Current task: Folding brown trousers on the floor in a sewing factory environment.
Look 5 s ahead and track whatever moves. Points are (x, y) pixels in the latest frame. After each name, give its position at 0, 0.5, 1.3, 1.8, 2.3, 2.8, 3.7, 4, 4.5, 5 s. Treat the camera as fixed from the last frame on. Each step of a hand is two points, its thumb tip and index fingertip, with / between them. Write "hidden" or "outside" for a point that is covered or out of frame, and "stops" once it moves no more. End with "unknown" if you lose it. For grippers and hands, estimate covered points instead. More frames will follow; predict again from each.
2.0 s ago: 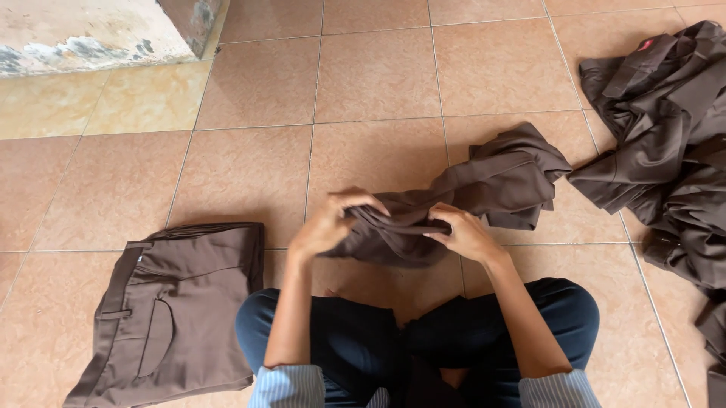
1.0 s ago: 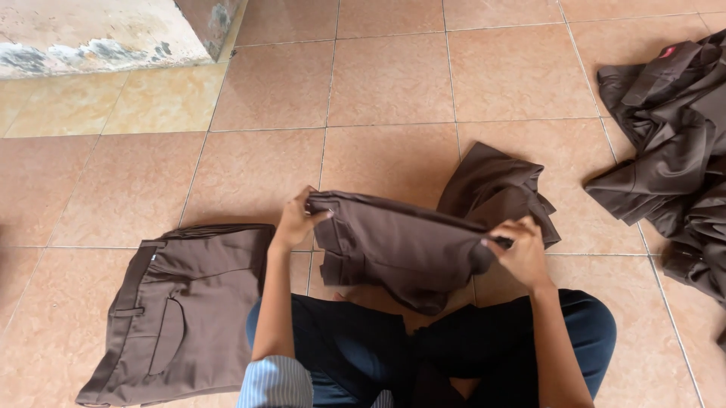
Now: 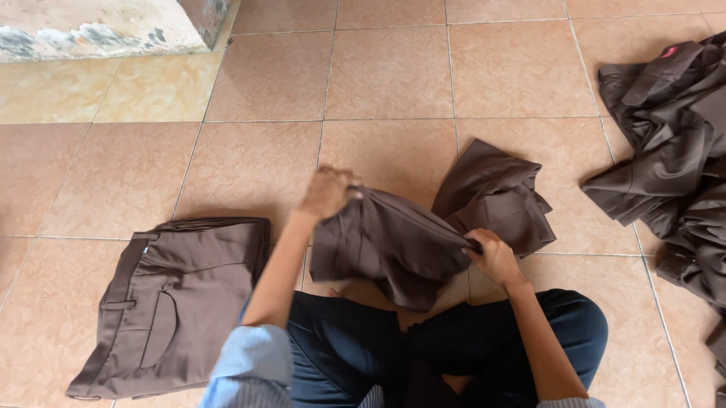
brown trousers: (429, 236) (406, 122) (385, 143) (405, 158) (506, 121) (455, 193) (457, 208) (435, 206) (439, 202) (418, 221)
left hand: (360, 197)/(359, 188) (277, 5)/outside outside (295, 1)/outside (267, 78)/(283, 58) (297, 223)/(299, 216) (449, 208)/(456, 198) (399, 171)/(404, 153) (334, 167)/(340, 149) (331, 211)/(333, 209)
right hand: (467, 252)/(465, 236) (475, 147)/(481, 139) (436, 184)/(443, 182) (438, 203)/(449, 200) (685, 50)/(693, 43) (515, 207)/(516, 208) (475, 234)/(480, 232) (474, 230)/(487, 228) (577, 214)/(588, 203) (553, 266)/(551, 258)

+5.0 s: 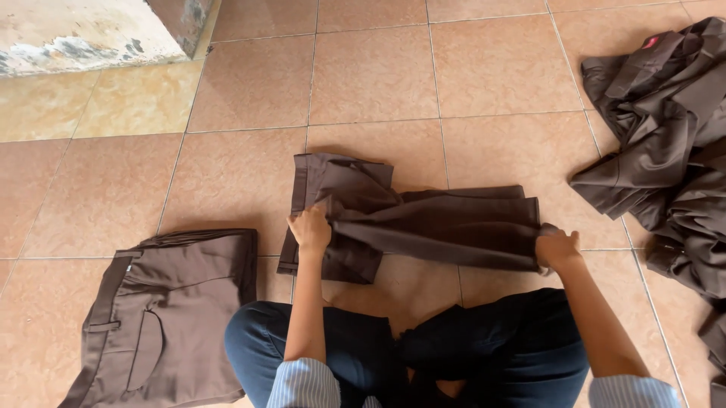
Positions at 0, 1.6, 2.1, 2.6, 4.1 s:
brown trousers: (408, 224) (433, 215) (473, 223) (426, 153) (456, 229)
left hand: (320, 218)/(322, 217) (369, 249)/(372, 217) (363, 247)/(370, 240) (246, 169)/(249, 150) (344, 264)/(315, 236)
right hand: (544, 264)/(542, 257) (637, 215)/(637, 198) unknown

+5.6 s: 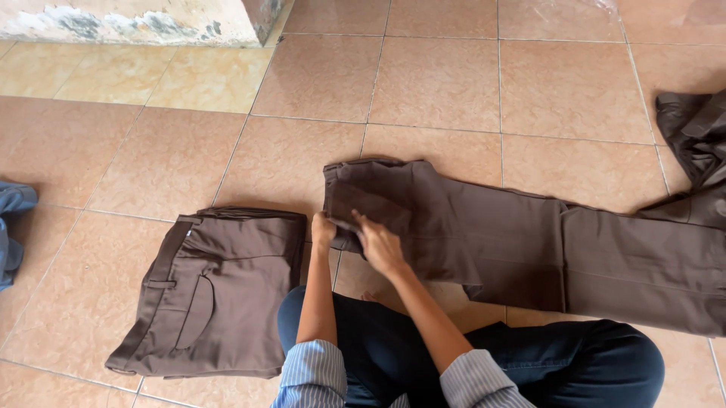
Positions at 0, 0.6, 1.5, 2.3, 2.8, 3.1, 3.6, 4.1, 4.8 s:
brown trousers: (510, 247) (502, 240) (490, 242) (491, 237) (497, 235) (500, 230) (506, 234) (504, 240) (503, 241)
left hand: (331, 214)/(335, 217) (308, 207)/(294, 206) (331, 240)/(320, 251) (352, 238)/(343, 214) (353, 241)/(348, 217) (325, 217)/(309, 209) (326, 227)/(301, 210) (327, 231)/(320, 253) (340, 221)/(327, 237)
right hand: (362, 230)/(361, 208) (415, 280)/(412, 241) (545, 246)/(565, 236) (545, 210)/(553, 198) (583, 209)/(589, 205) (565, 197)/(586, 182) (409, 277)/(405, 248) (412, 277)/(405, 258) (417, 287)/(406, 263)

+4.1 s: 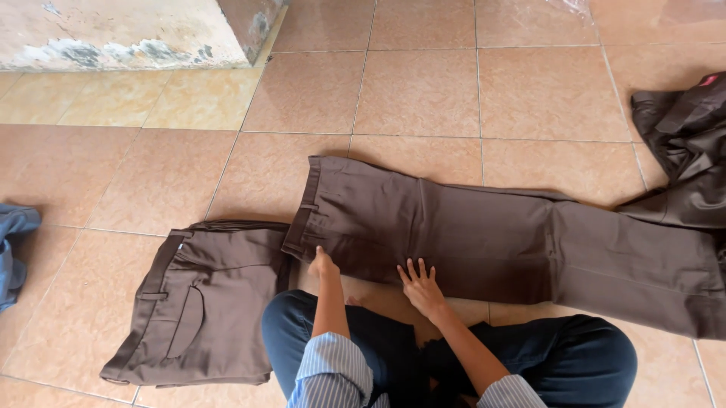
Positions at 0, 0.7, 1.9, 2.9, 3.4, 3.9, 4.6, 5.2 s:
brown trousers: (493, 245) (493, 245) (479, 245) (443, 239) (434, 240) (413, 236) (404, 235) (438, 212)
left hand: (320, 242)/(315, 264) (333, 231)/(321, 248) (354, 234)/(346, 233) (426, 257)/(416, 240) (416, 249)/(405, 233) (452, 272)/(442, 247) (424, 272)/(408, 285) (386, 213)/(408, 207)
right hand: (405, 284)/(398, 266) (410, 294)/(399, 271) (498, 251)/(524, 239) (520, 246)/(548, 237) (506, 257)/(529, 238) (488, 253)/(493, 235) (497, 253)/(538, 244) (549, 175)/(547, 165)

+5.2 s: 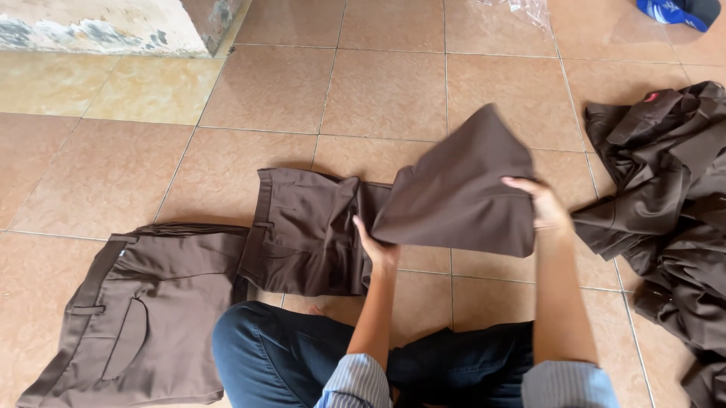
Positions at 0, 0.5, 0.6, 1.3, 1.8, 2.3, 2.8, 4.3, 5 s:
brown trousers: (403, 215) (386, 237) (387, 238) (398, 240) (412, 243) (427, 243) (424, 243) (464, 254) (480, 244)
left hand: (350, 216)/(373, 210) (370, 239)/(366, 253) (378, 246)/(370, 260) (391, 255)/(380, 268) (431, 270)/(423, 274) (408, 285)/(410, 291) (423, 291)/(418, 301) (435, 309)/(432, 313) (377, 252)/(351, 248)
right hand: (508, 181)/(506, 172) (516, 240)/(541, 236) (511, 246)/(545, 247) (545, 244)/(563, 245) (552, 233)/(580, 230) (435, 206)/(436, 204) (415, 197)/(416, 197) (418, 265)/(440, 251) (462, 250)/(477, 247)

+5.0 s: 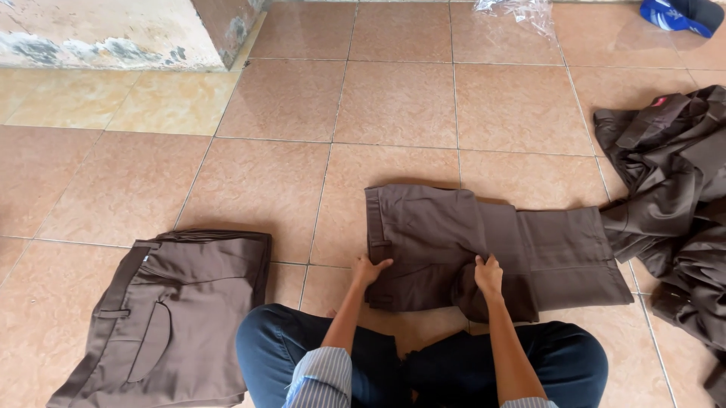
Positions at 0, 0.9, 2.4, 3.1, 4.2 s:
brown trousers: (493, 252) (510, 255) (452, 248) (450, 251) (467, 244)
left hand: (389, 260)/(363, 256) (412, 264)/(388, 273) (367, 234)/(347, 226) (379, 248)/(370, 244) (386, 284)/(398, 263)
right hand: (475, 257)/(489, 254) (475, 270)/(490, 264) (448, 271)/(452, 262) (448, 262)/(473, 250) (554, 257)/(566, 249)

